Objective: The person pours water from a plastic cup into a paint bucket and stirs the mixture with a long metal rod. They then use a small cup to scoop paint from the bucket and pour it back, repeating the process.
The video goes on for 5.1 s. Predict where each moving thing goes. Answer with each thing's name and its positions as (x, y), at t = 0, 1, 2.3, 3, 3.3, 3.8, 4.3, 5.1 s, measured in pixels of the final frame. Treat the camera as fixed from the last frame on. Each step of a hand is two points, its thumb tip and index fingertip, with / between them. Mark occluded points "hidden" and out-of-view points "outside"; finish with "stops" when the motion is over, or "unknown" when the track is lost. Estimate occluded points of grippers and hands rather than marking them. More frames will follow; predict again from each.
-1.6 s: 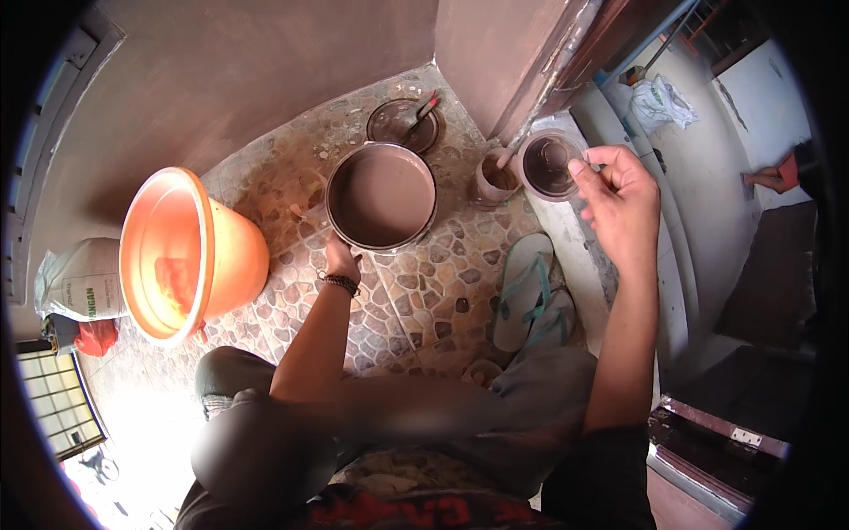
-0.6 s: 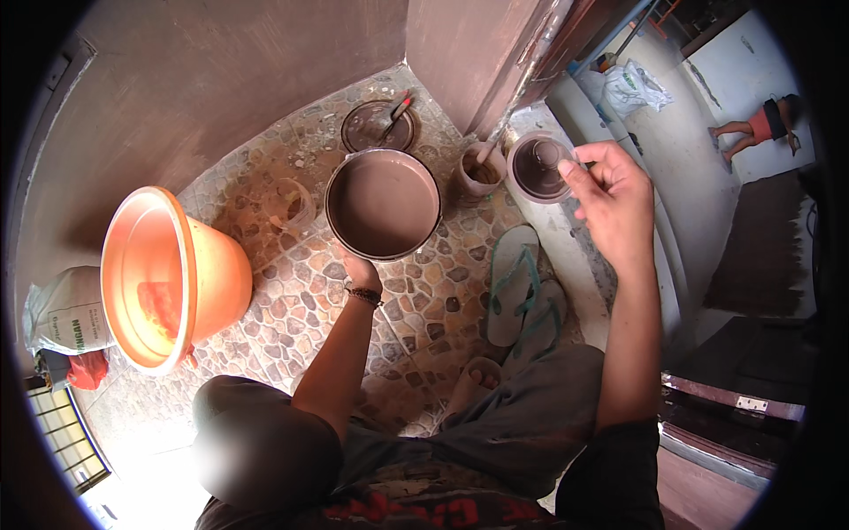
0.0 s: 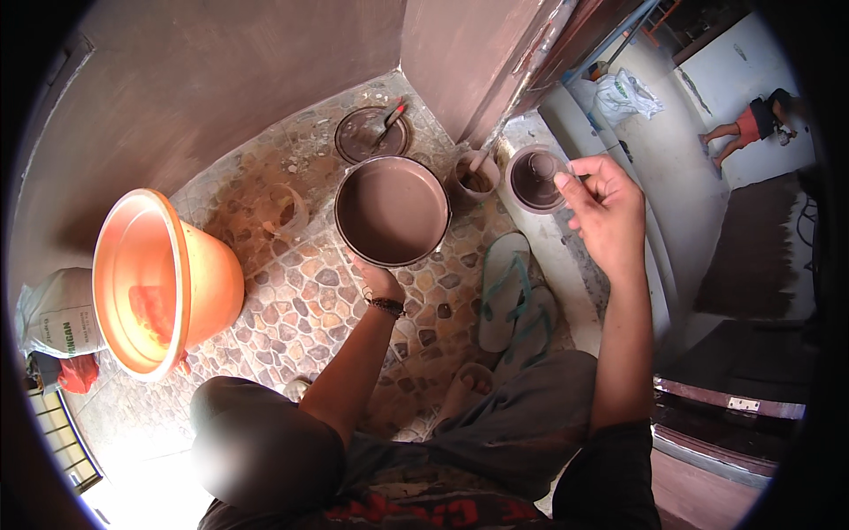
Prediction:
paint bucket with brown paint: (391, 212) (401, 194) (392, 195) stops
small clear plastic cup: (539, 178) (543, 175) (401, 187) (406, 193) (401, 195) (413, 188) (414, 182) (441, 170)
left hand: (348, 249)/(364, 238) (357, 233)/(365, 220) (442, 391)/(417, 372) (422, 394)/(411, 365) (421, 393)/(408, 365) (422, 393)/(407, 365) (416, 393)/(405, 363) (419, 391)/(410, 355)
right hand: (562, 176)/(571, 176) (562, 175)/(572, 176) (415, 196)/(405, 187) (414, 199)/(408, 190) (415, 190)/(414, 176) (427, 195)/(426, 187) (422, 191)/(427, 185) (438, 181)/(448, 185)

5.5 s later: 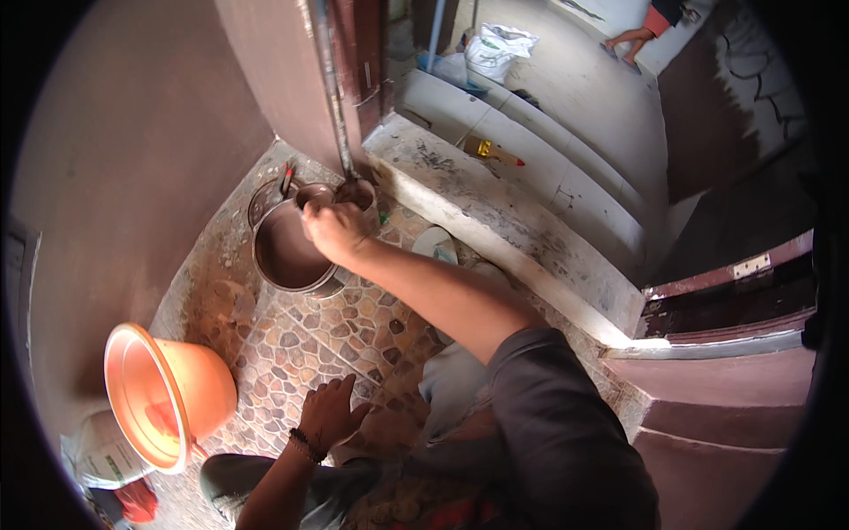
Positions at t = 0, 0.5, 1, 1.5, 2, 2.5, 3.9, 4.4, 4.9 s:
right hand: (314, 216)/(318, 212) (306, 229)/(308, 223) (309, 224)/(310, 221) (322, 213)/(326, 211) (323, 207)/(326, 206) (324, 197)/(331, 202) (344, 186)/(353, 188) (349, 186)/(357, 189) (333, 193)/(342, 197)

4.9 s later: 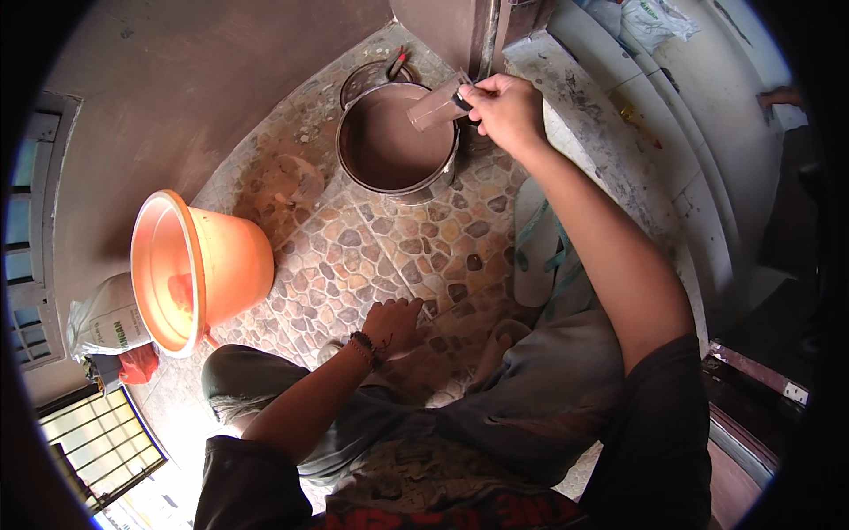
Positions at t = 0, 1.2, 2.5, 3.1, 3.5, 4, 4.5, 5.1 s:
small clear plastic cup: (440, 105) (395, 153) (415, 114) (439, 93) (441, 98) (438, 101) stops
left hand: (427, 330)/(415, 309) (410, 341)/(396, 320) (419, 339)/(404, 317) (410, 336)/(403, 303) (417, 332)/(408, 298) (418, 331)/(410, 297) (417, 330)/(408, 299) (422, 330)/(415, 302)
right hand: (461, 91)/(469, 99) (412, 131)/(422, 138) (415, 120)/(429, 121) (432, 116)/(438, 110) (445, 108)/(452, 105) (445, 109)/(451, 105) (455, 101)/(458, 105) (472, 91)/(478, 103)

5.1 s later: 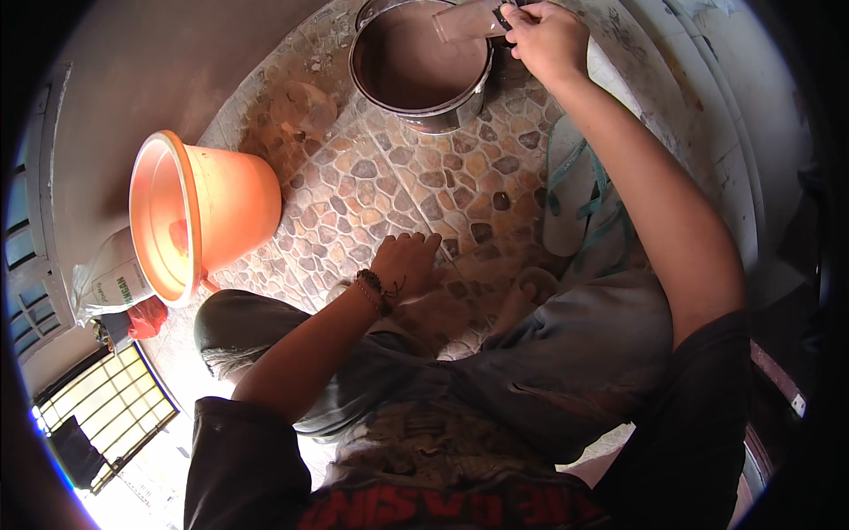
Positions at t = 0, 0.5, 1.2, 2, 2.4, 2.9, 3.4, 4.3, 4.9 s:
small clear plastic cup: (470, 21) (481, 17) (482, 18) (479, 16) (457, 23) (411, 71) (424, 69) (416, 39) (429, 24)
left hand: (442, 273)/(434, 241) (445, 275)/(437, 244) (448, 275)/(439, 246) (448, 274)/(440, 244) (447, 276)/(439, 245) (431, 281)/(424, 247) (429, 281)/(420, 253) (433, 281)/(426, 248) (440, 281)/(432, 248)
right hand: (509, 9)/(515, 23) (511, 10)/(522, 20) (519, 10)/(526, 22) (511, 6)/(520, 21) (483, 14)/(495, 18) (429, 61)/(439, 63) (443, 53)/(451, 53) (432, 45)/(435, 39) (439, 41)/(447, 36)

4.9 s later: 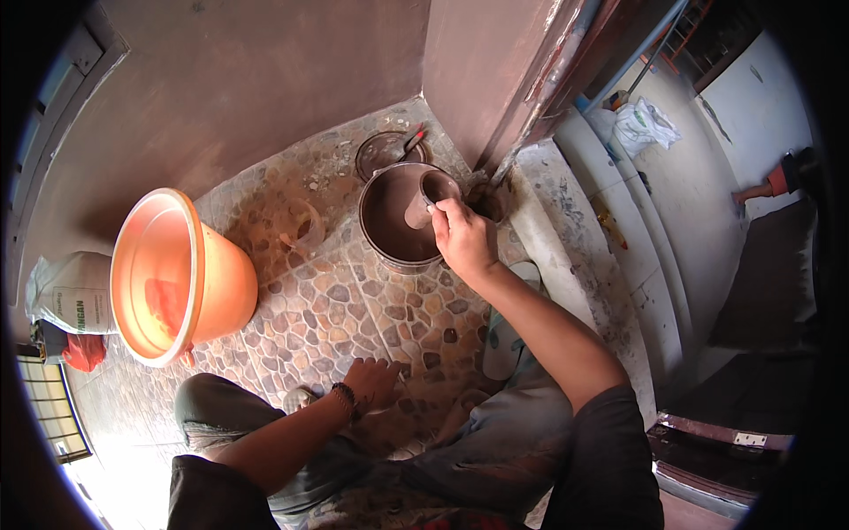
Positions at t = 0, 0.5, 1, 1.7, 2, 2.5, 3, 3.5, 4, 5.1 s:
small clear plastic cup: (431, 196) (412, 222) (415, 220) (427, 203) (438, 206) (453, 201) (463, 198) (464, 197) (464, 196) (469, 188)
right hand: (435, 211)/(442, 209) (425, 217)/(429, 217) (423, 213)/(428, 215) (438, 210)/(445, 209) (460, 205)/(466, 208) (479, 196)/(483, 202) (488, 192)/(491, 198) (489, 191)/(492, 198) (491, 191)/(493, 197) (495, 185)/(501, 185)

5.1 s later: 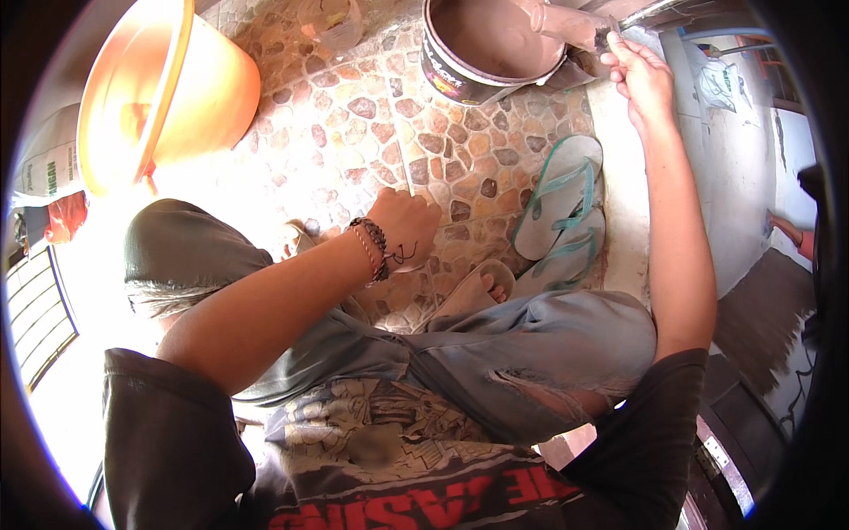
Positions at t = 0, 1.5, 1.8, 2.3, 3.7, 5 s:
small clear plastic cup: (573, 26) (580, 27) (582, 27) (588, 30) (603, 31) (608, 27)
right hand: (609, 35)/(611, 41) (620, 42)/(619, 52) (621, 43)/(620, 52) (624, 46)/(625, 55) (631, 55)/(629, 62) (636, 53)/(633, 60)

